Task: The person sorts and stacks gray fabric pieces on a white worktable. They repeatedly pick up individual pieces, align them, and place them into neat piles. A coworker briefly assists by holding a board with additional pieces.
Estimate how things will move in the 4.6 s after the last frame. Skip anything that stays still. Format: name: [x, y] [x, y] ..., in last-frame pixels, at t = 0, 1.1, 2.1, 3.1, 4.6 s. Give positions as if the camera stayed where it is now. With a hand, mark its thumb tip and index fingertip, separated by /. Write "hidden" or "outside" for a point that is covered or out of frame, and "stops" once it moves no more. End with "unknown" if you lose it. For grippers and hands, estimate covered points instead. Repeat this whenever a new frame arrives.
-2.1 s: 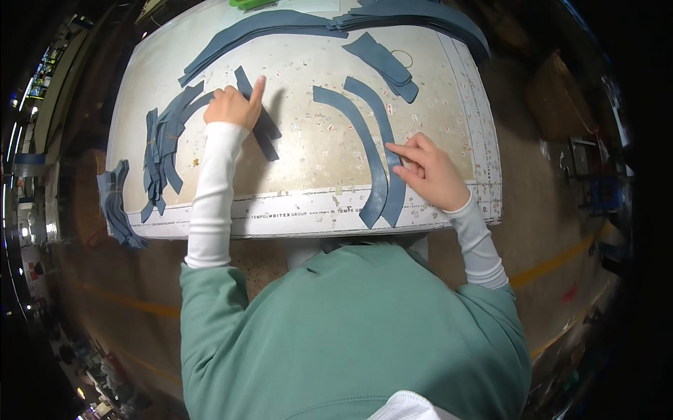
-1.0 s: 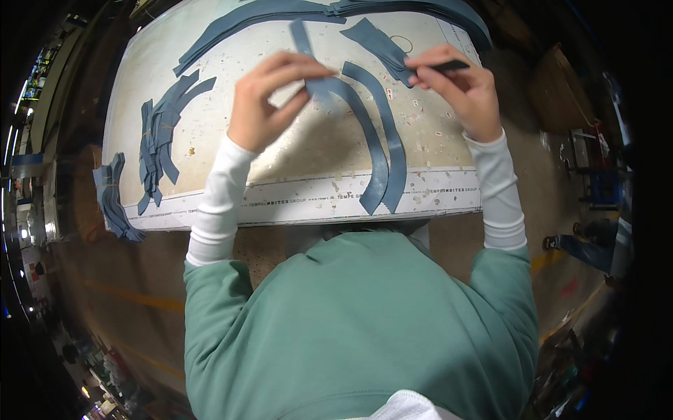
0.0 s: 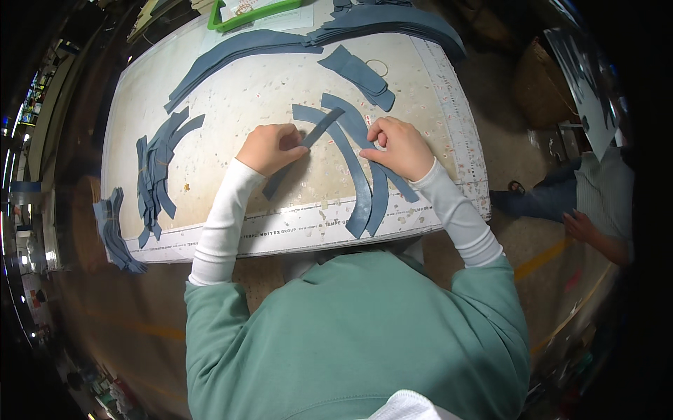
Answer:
narrow gray fabric strip: [307, 141] [347, 141] [345, 148] [339, 148] [362, 154]
narrow gray fabric strip: [379, 155] [353, 144] [349, 149] [342, 151] [371, 162]
large curved gray fabric piece: [391, 18] [391, 18] [391, 18] hidden [406, 18]
left hand: [305, 148]/[294, 138] [311, 120]/[321, 103] [306, 104]/[332, 106] [316, 113]/[329, 110] [359, 23]/[348, 12]
right hand: [365, 156]/[375, 140] [348, 128]/[346, 119] [335, 133]/[336, 137] [338, 137]/[328, 124] [342, 153]/[346, 139]

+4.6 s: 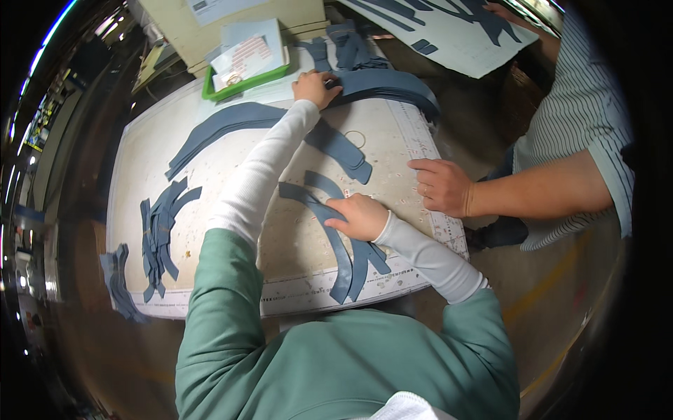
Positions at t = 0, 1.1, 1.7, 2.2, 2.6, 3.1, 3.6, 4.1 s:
large curved gray fabric piece: [381, 82] [291, 72] [333, 157] [329, 155] [321, 103] [319, 103] [323, 109] [325, 108]
left hand: [340, 89]/[330, 77] [226, 61]/[255, 30] [272, 164]/[265, 143] [273, 158]/[266, 149] [274, 125]/[273, 128] [283, 134]/[277, 131] [293, 140]/[280, 146] [256, 129]/[246, 145]

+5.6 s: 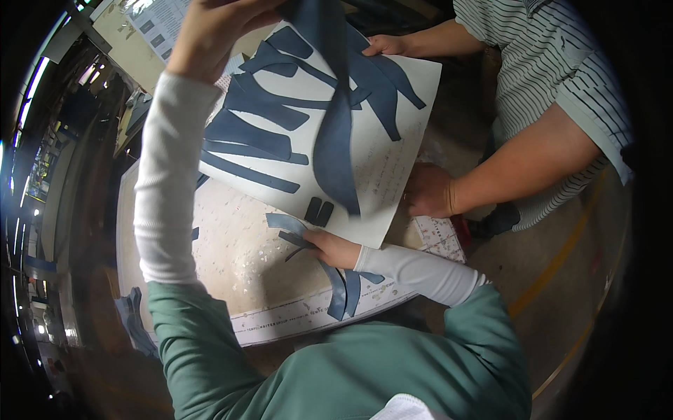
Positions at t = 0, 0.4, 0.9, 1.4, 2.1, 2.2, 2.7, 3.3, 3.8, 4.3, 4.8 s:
narrow gray fabric strip: [317, 251] [316, 255] [317, 257] [318, 258] [320, 256] [320, 255] [325, 254] [326, 253] [332, 254] stops
large curved gray fabric piece: [334, 110] [352, 83] [349, 86] [347, 83] [329, 79] [321, 82] [293, 92] [289, 115] [306, 116] [287, 97] [285, 97]
left hand: [270, 3]/outside [305, 55]/[294, 54] [293, 61]/[280, 55] [282, 61]/[270, 61] [250, 56]/[248, 62] [247, 69]/[238, 75] [219, 119]/[210, 127] [215, 123]/[205, 119] [264, 107]/[258, 103] [245, 99]/[234, 95] [227, 104]/[217, 98]
right hand: [309, 255]/[302, 240] [310, 260]/[303, 245] [313, 251]/[306, 246] [314, 255]/[307, 247] [318, 258]/[311, 245] stops

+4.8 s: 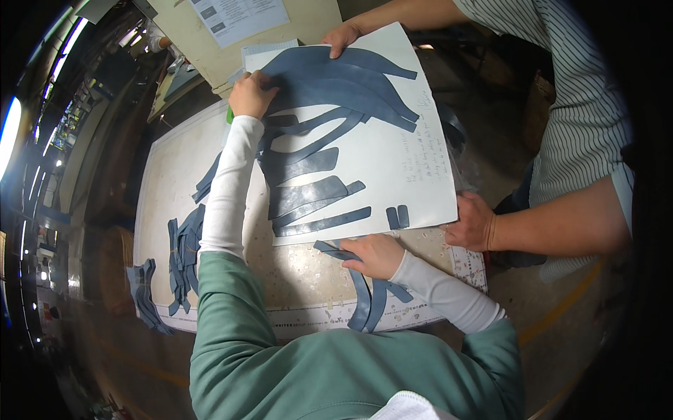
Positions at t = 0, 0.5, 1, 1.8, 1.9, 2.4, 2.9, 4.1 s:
large curved gray fabric piece: [336, 91] [340, 91] [348, 96] [389, 72] [363, 87] [360, 148] [308, 146] [443, 136]
left hand: [276, 89]/[266, 81] [275, 89]/[264, 84] [292, 107]/[279, 90] [357, 51]/[361, 53] [322, 78]/[326, 73] [305, 147]/[293, 136] [252, 134]/[251, 106] [426, 79]/[446, 72]

